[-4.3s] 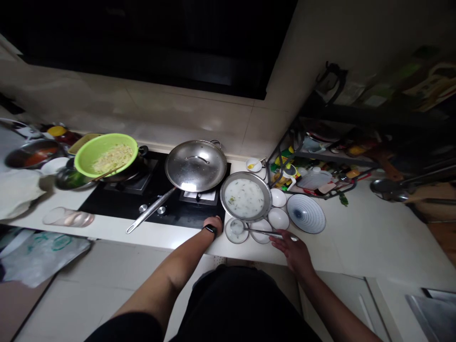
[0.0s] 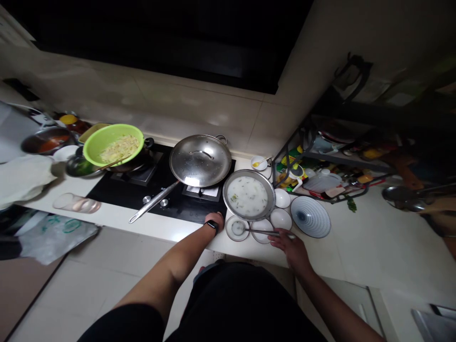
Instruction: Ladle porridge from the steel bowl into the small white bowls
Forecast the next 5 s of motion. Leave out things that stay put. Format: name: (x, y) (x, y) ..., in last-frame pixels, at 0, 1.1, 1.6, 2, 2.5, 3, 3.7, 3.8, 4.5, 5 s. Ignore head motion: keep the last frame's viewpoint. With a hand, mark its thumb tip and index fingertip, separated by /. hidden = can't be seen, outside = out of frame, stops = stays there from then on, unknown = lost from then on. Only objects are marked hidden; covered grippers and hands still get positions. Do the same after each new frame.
long-handled steel ladle: (258, 231) (259, 199) (255, 232) (256, 232) (269, 212) (262, 197) (255, 233) (255, 234) (262, 225) (270, 198)
right hand: (279, 228)/(276, 230) (268, 216)/(257, 211) (266, 241)/(261, 239) (276, 230)/(272, 231) (288, 209)/(287, 212) (270, 216)/(260, 210) (267, 243)/(258, 241) (265, 241)/(258, 240) (283, 223)/(284, 225) (282, 198)/(278, 199)

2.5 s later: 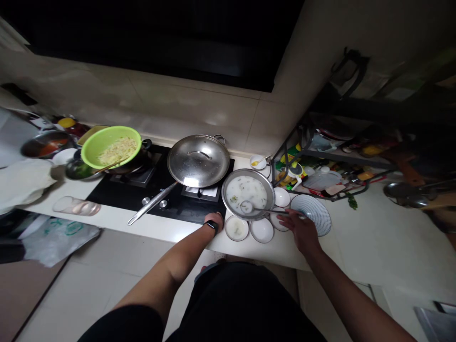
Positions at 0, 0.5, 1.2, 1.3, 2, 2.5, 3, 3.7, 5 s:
long-handled steel ladle: (268, 211) (261, 196) (254, 233) (254, 233) (261, 225) (269, 197) (259, 199) (254, 233) (264, 192)
right hand: (286, 208)/(286, 210) (269, 215)/(259, 210) (265, 242)/(257, 241) (264, 240)/(258, 240) (282, 222)/(283, 224) (280, 197)/(277, 198) (270, 217)/(259, 213) (265, 239)/(261, 237) (272, 206)/(264, 201)

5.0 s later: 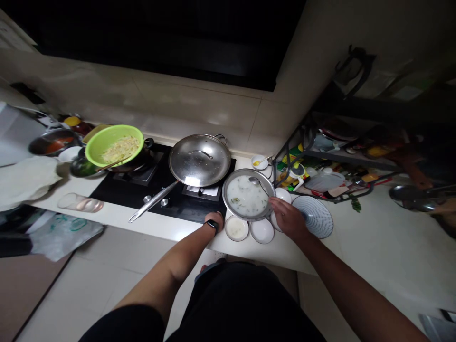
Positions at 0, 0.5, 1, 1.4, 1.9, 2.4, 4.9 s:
long-handled steel ladle: (265, 192) (260, 216) (254, 232) (259, 228) (270, 194) (259, 199) (250, 233)
right hand: (273, 207)/(264, 202) (277, 228)/(267, 225) (267, 232)/(262, 233) (279, 225)/(277, 226) (285, 196)/(282, 197) (270, 216)/(259, 211) (268, 250)/(255, 245)

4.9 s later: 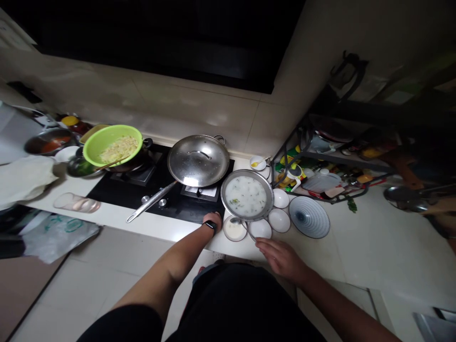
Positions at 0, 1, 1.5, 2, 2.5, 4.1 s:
long-handled steel ladle: (249, 233) (268, 211) (261, 200) (248, 233) (252, 234) (267, 197)
right hand: (266, 250)/(253, 245) (288, 209)/(287, 212) (271, 219)/(262, 214) (264, 249)/(252, 244) (268, 231)/(265, 233) (281, 200)/(277, 200)

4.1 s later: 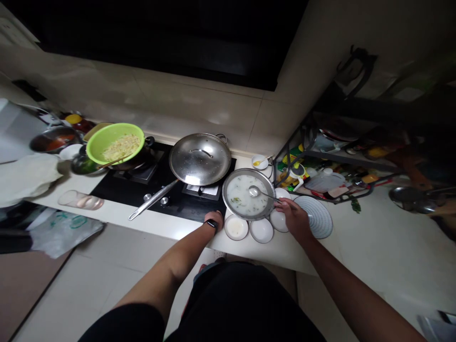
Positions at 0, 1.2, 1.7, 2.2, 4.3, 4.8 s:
long-handled steel ladle: (269, 197) (254, 233) (259, 223) (266, 194) (266, 196) (255, 217)
right hand: (283, 200)/(279, 200) (268, 232)/(264, 234) (283, 220)/(282, 223) (276, 203)/(272, 200) (277, 202)/(271, 200) (269, 240)/(258, 234)

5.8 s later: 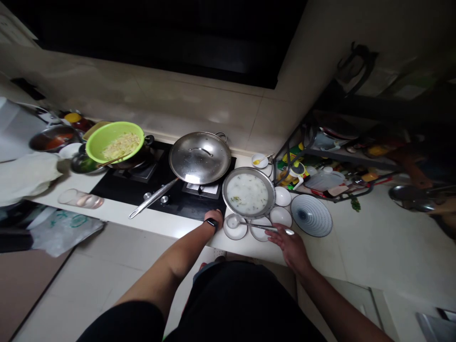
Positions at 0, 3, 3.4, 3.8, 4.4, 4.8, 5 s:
long-handled steel ladle: (255, 225) (247, 230) (250, 231) (254, 226) (261, 194) (253, 213) (246, 229)
right hand: (277, 224)/(274, 225) (262, 249)/(248, 244) (258, 238)/(252, 236) (271, 221)/(271, 223) (268, 211)/(260, 207) (267, 234)/(256, 228) (260, 247)/(248, 243)

